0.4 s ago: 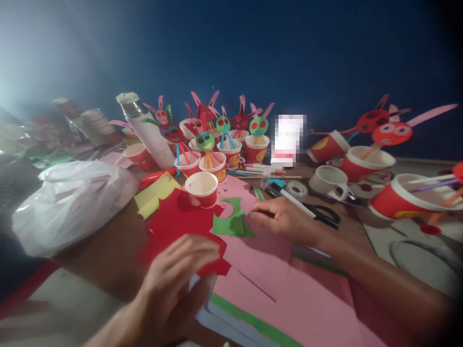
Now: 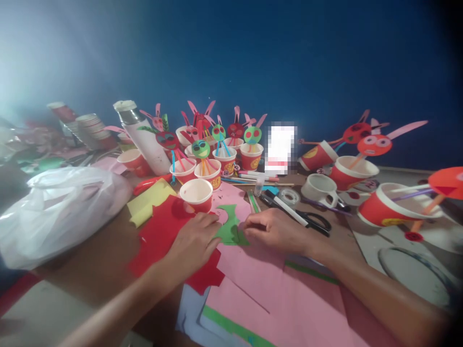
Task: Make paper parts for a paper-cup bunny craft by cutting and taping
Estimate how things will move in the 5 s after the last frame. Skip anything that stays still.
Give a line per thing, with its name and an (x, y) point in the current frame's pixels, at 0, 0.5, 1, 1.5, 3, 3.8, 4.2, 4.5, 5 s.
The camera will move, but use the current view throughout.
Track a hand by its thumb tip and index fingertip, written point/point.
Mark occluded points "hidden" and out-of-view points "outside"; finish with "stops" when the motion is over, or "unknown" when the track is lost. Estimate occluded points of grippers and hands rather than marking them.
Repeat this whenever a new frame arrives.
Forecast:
large green paper scrap: (229, 227) (225, 228) (221, 230) (184, 236) hidden (180, 243) stops
small green paper scrap: hidden (237, 237) (237, 237) (237, 237) (235, 237) (253, 200) (244, 211) (225, 239) (184, 228)
pink paper sheet with cut edges: (253, 265) (253, 265) (253, 265) (253, 265) (253, 265) (244, 282) (259, 275) (266, 282) (264, 274)
left hand: (218, 237)/(222, 225) (217, 238)/(221, 225) (210, 232)/(211, 239) (182, 235)/(182, 235) (223, 235)/(209, 240) (197, 279)/(199, 271) (216, 265)/(216, 255) (216, 241)/(215, 240) (177, 227)/(171, 236)
right hand: (248, 230)/(248, 238) (255, 229)/(260, 235) (265, 208)/(265, 213) (252, 219)/(250, 220) (246, 238)/(244, 242) (260, 199)/(258, 199) (251, 212)/(249, 211) (235, 242)/(234, 243) (239, 229)/(237, 228)

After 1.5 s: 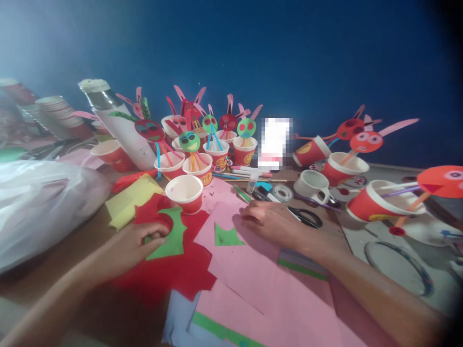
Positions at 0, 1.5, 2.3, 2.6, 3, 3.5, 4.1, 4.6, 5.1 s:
large green paper scrap: (171, 238) hidden (165, 250) stops
small green paper scrap: (227, 236) (227, 237) (247, 198) (237, 210) (217, 242) (170, 230) (169, 223) stops
pink paper sheet with cut edges: (247, 265) (247, 265) (238, 291) (253, 280) (261, 288) (258, 279) (262, 275) (263, 273) (258, 275)
left hand: (169, 238)/(169, 236) (214, 237)/(199, 242) (185, 291)/(187, 279) (207, 271)/(207, 259) (207, 245)/(206, 242) (163, 230)/(156, 240) (159, 226)/(156, 225) (217, 247)/(210, 246) (212, 249)/(210, 254)
right hand: (246, 218)/(243, 218) (239, 239)/(237, 243) (255, 197)/(253, 196) (245, 211)/(242, 210) (228, 245)/(227, 246) (232, 230)/(229, 230) (243, 213)/(242, 219) (251, 212)/(247, 214) (252, 217)/(247, 221)

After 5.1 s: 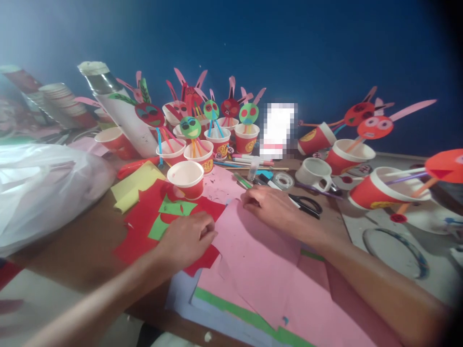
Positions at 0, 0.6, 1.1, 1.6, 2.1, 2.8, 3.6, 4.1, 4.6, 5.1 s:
pink paper sheet with cut edges: (255, 255) (243, 242) (245, 229) (239, 224) (233, 216) stops
small clear tape roll: (283, 180) (283, 180) hidden hidden hidden hidden (277, 174) (250, 199) (281, 175) (281, 177)
left hand: (212, 231)/(210, 236) (233, 291)/(239, 281) (231, 290)/(236, 268) (222, 285)/(227, 260) (230, 287)/(232, 252) (231, 286)/(236, 256) (221, 284)/(226, 261) (217, 284)/(226, 263) (222, 283)/(228, 265) (223, 285)/(226, 265)
right hand: (251, 202)/(247, 206) (243, 192)/(242, 195) (258, 180)/(257, 184) (255, 178)/(250, 173) (278, 160)/(272, 157) (287, 168)/(283, 171) (282, 180)/(280, 180) (264, 207)/(259, 208) (288, 179)/(287, 179) (269, 187)/(266, 186)

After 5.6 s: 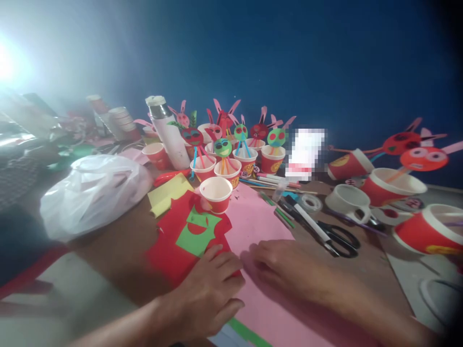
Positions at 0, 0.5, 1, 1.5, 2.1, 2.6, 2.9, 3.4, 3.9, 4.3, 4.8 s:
small clear tape roll: (312, 203) (312, 203) (313, 201) (315, 198) (258, 264) (256, 270) stops
left hand: (244, 300)/(246, 289) (240, 294)/(249, 284) (242, 293)/(250, 287) (242, 293)/(249, 287) (231, 282)/(245, 282) (232, 283)/(243, 285) (231, 285)/(242, 286) (232, 286)/(245, 285) (221, 320)/(238, 312) (248, 330)/(253, 317) (249, 324)/(254, 316)
right hand: (258, 265)/(261, 271) (328, 196)/(321, 196) (309, 202)/(309, 194) (313, 199)/(314, 187) (269, 271)/(252, 246) (257, 278)/(245, 260) (256, 278)/(247, 262) (257, 276)/(244, 261) (259, 278)/(246, 260) (257, 282)/(248, 262) (271, 274)/(251, 248)

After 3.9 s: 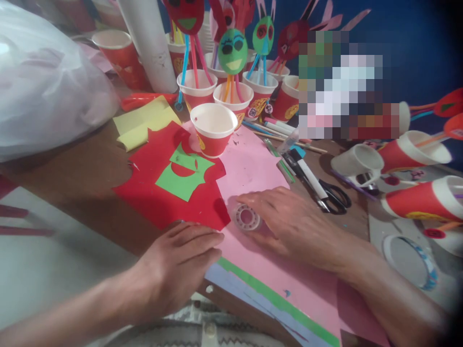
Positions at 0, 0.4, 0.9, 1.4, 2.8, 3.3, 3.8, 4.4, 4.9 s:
left hand: (203, 259)/(222, 253) (230, 267)/(236, 256) (232, 262)/(237, 255) (230, 261)/(237, 255) (229, 262)/(236, 255) (240, 257)/(249, 229) (245, 256)/(252, 228) (244, 258)/(255, 228) (248, 250)/(256, 227)
right hand: (249, 224)/(237, 207) (247, 228)/(239, 210) (264, 222)/(246, 195) (253, 223)/(239, 200) (254, 223)/(240, 203) (256, 222)/(241, 203) (259, 223)/(244, 192) (316, 181)/(305, 174) (312, 173)/(310, 181)

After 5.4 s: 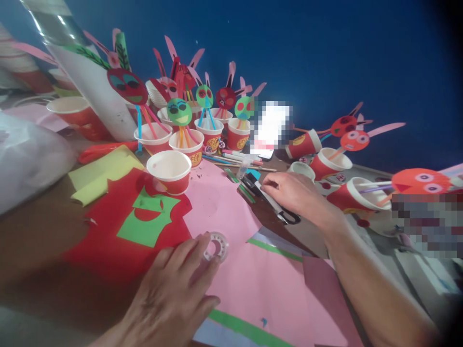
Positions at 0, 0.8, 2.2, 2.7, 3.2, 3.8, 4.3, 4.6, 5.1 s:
white marker with black cap: (268, 197) (269, 193) (274, 163) (278, 163) (276, 172) (273, 171) (266, 176) (270, 182) hidden
slim black and clear pen: (268, 205) hidden (280, 190) (273, 185) (281, 195) (264, 181) (266, 185) (276, 173) (258, 175)
right hand: (267, 185)/(267, 188) (274, 182)/(272, 188) (269, 165)/(259, 167) (272, 162)/(264, 169) (266, 167)/(261, 174) (269, 173)/(266, 168) (271, 179)/(265, 175) (283, 178)/(279, 168) (253, 198)/(240, 197)

